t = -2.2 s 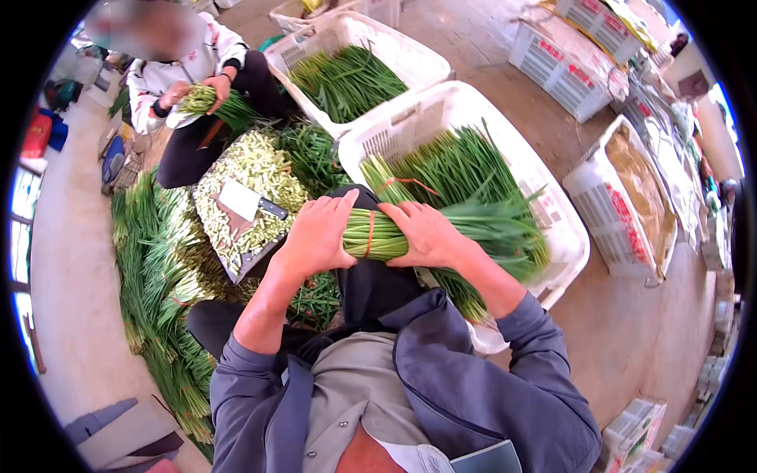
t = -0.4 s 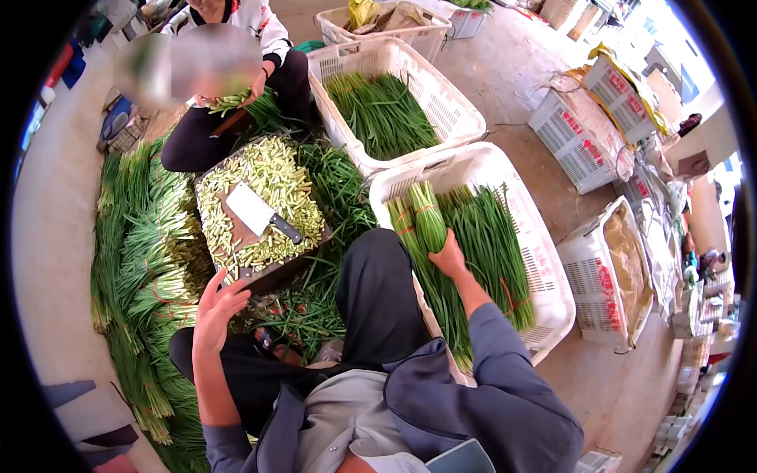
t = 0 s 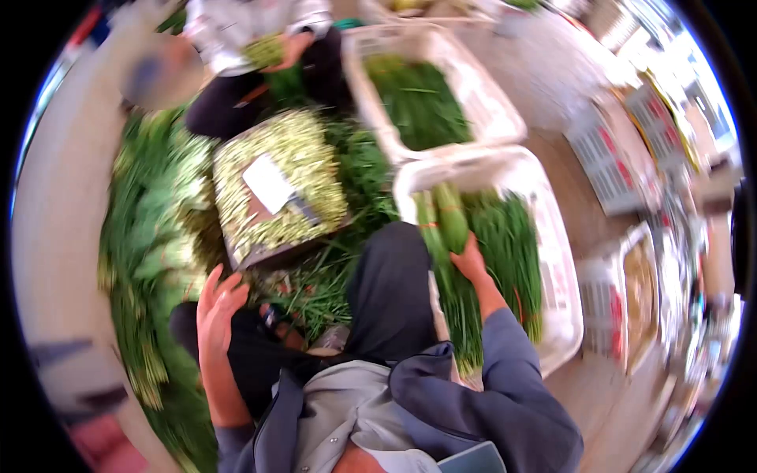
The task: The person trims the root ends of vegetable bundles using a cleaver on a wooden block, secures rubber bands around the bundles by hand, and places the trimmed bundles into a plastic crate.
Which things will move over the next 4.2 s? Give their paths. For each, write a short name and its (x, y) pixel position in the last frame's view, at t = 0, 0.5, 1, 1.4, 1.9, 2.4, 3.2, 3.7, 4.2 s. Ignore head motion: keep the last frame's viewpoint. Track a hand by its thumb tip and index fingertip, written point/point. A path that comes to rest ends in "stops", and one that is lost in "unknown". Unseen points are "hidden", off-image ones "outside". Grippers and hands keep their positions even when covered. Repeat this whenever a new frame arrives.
tied bundle of green garlic shoots: (461, 258) (453, 267) (440, 282) stops
tied bundle of green garlic shoots: hidden (202, 408) (207, 434) (160, 408) (159, 273) (204, 239) (181, 278) (173, 300) (163, 297)
left hand: (226, 292)/(220, 267) (189, 405)/(187, 406) (209, 389)/(216, 391) (145, 397)/(143, 379) (152, 343)/(133, 320) (215, 251)/(164, 210) (137, 257)/(138, 248) (134, 281)/(134, 275) (126, 292)/(124, 289)
right hand: (451, 254)/(471, 229) (462, 229)/(472, 212) (289, 244)/(287, 222) (213, 354)/(185, 330) (158, 275)/(157, 249) (201, 243)/(205, 219) (246, 286)/(241, 271) (217, 271)/(217, 265) (215, 278)/(214, 270)

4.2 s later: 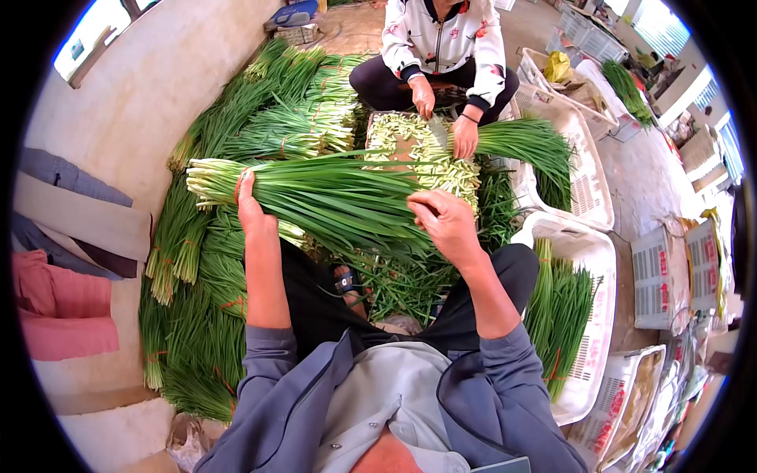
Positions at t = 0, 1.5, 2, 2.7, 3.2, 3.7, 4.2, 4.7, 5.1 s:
tied bundle of green garlic shoots: (313, 199) (325, 190) (322, 194) (315, 185) (307, 186) (238, 165) (316, 110) (337, 153) (337, 139)
steel cleaver with black handle: (433, 125) (433, 125) (433, 125) (433, 125) (433, 125) (399, 135) (421, 143) (461, 134) (407, 134)
left hand: (249, 172)/(246, 170) (244, 178)/(241, 175) (241, 181)/(239, 178) (233, 186)/(244, 181) (228, 186)/(239, 181) (213, 159)/(201, 149) (313, 135)/(299, 98) (360, 160)/(360, 136) (344, 141)/(329, 116)
right hand: (412, 210)/(412, 203) (344, 236)/(344, 254) (399, 221)/(392, 240) (405, 243)/(405, 252) (392, 237)/(391, 243) (415, 127)/(404, 123) (445, 136)/(443, 136) (466, 176)/(469, 174) (404, 173)/(405, 174)

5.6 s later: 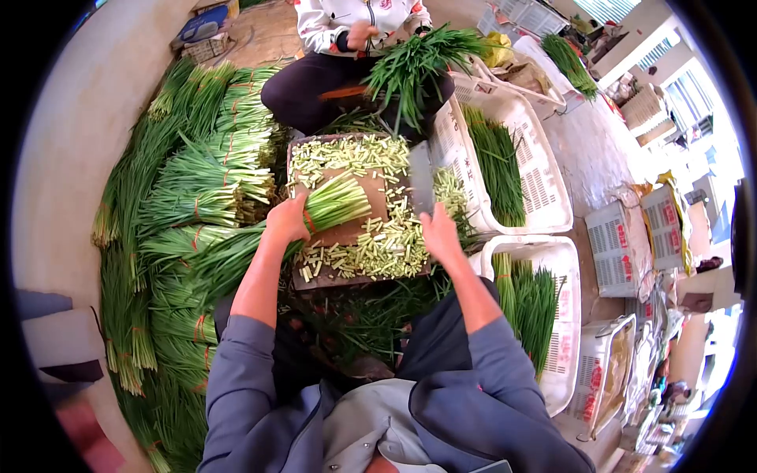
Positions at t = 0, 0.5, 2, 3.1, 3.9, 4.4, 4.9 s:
tied bundle of green garlic shoots: (274, 233) (271, 227) (277, 228) (263, 236) (273, 264) (296, 281) (330, 302)
steel cleaver with black handle: (422, 184) (420, 209) (360, 195) (405, 201) (410, 224) stops
left hand: (306, 240)/(303, 198) (337, 219)/(320, 173) (334, 215)/(327, 198) (340, 229)/(324, 176) (309, 264)/(304, 222) (317, 282)/(270, 246) (346, 309)/(307, 279)
right hand: (422, 216)/(430, 212) (416, 246)/(425, 244) (376, 241)/(385, 240) (409, 220)/(418, 216) (380, 253)/(379, 246) (368, 295)/(373, 279) (388, 305)/(384, 298)

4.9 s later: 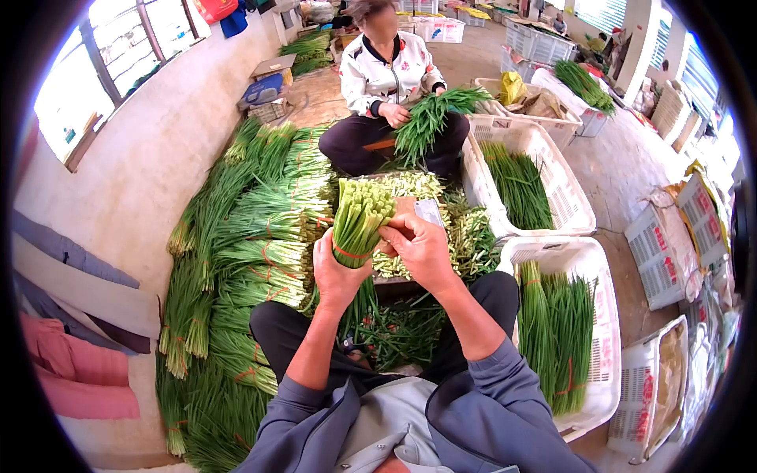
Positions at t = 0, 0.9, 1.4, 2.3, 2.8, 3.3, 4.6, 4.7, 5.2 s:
tied bundle of green garlic shoots: (355, 248) (365, 294) (351, 296) (339, 246) (355, 240) (361, 246) (371, 264) (371, 264) (366, 257)
left hand: (367, 258)/(340, 229) (371, 305)/(361, 264) (345, 301)/(347, 267) (274, 255)/(321, 251) (352, 280)/(366, 262) (355, 270)/(354, 262) (363, 278)/(362, 270) stops
right hand: (385, 230)/(384, 230) (388, 252)/(384, 239) (635, 175)/(626, 169) (356, 244)/(336, 215) (409, 266)/(416, 244) (371, 253)/(375, 236) (386, 218)/(387, 229) (380, 227)/(386, 227) (396, 312)/(368, 298)

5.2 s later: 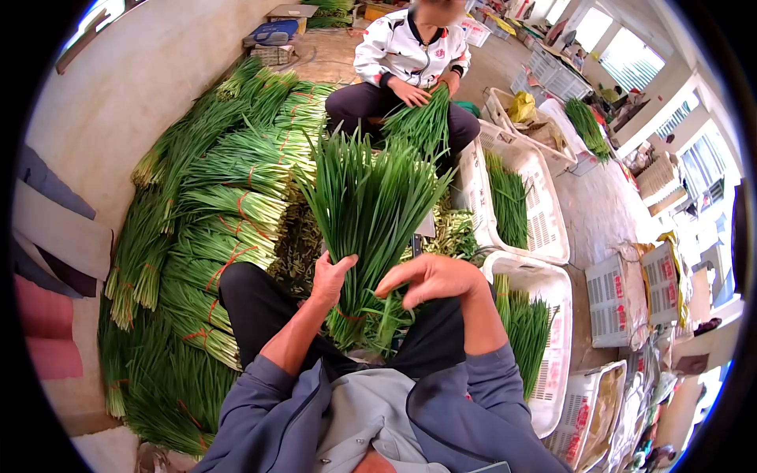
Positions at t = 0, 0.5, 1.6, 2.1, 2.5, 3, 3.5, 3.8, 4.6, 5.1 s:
tied bundle of green garlic shoots: (364, 236) (367, 241) (338, 236) (324, 241) (310, 238) (339, 228) (359, 231) (357, 234) (351, 246) (351, 239)
left hand: (353, 256)/(350, 248) (360, 260)/(357, 251) (327, 237)/(328, 234) (314, 235)/(315, 233) (291, 229)/(302, 224) (312, 230)/(332, 223) (295, 238)/(334, 227) (340, 245)/(342, 240) (335, 236)/(339, 231) (334, 242)/(337, 236)
right hand: (407, 308)/(379, 287) (411, 202)/(411, 196) (413, 261)/(413, 261) (356, 272)/(363, 272) (350, 333)/(348, 323) (347, 229)/(354, 213) (372, 225)/(381, 217) (374, 234)/(381, 223) (361, 247)/(369, 235) (365, 251)/(375, 233)

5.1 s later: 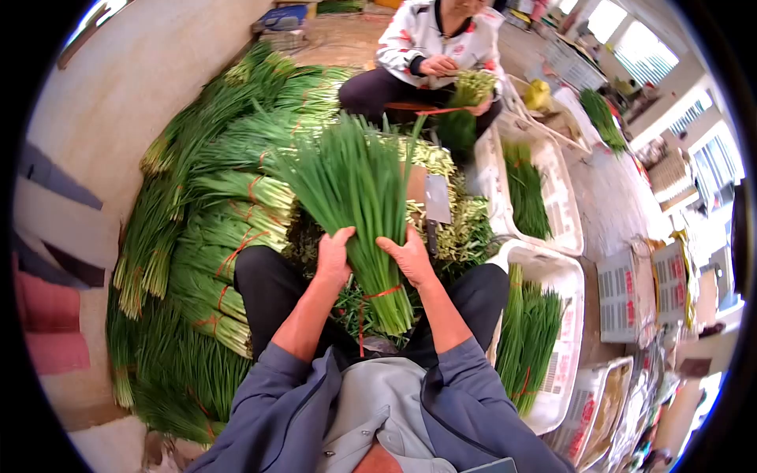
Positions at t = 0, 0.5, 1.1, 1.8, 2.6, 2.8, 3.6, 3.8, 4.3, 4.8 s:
tied bundle of green garlic shoots: (367, 225) (443, 249) (595, 348) (523, 326) hidden hidden hidden hidden hidden hidden
tied bundle of green garlic shoots: (177, 414) hidden hidden hidden (185, 422) (189, 422) (190, 343) (316, 335) (401, 320) (390, 304)
left hand: (349, 228)/(352, 222) (397, 214)/(425, 210) (443, 265)/(445, 254) (382, 247)/(383, 242) (196, 415)/(185, 436) (207, 419)/(199, 444) (174, 296)/(215, 264) (222, 261)/(241, 235) (366, 231)/(364, 194) (367, 240)/(361, 213)
right hand: (381, 237)/(391, 219) (476, 271)/(475, 238) (595, 330)/(613, 319) (522, 301)/(536, 297) (529, 289)/(542, 277) (540, 260)/(552, 252) (238, 322)/(189, 277) (302, 254)/(321, 170) (357, 257)/(373, 205) (472, 190)/(471, 179)

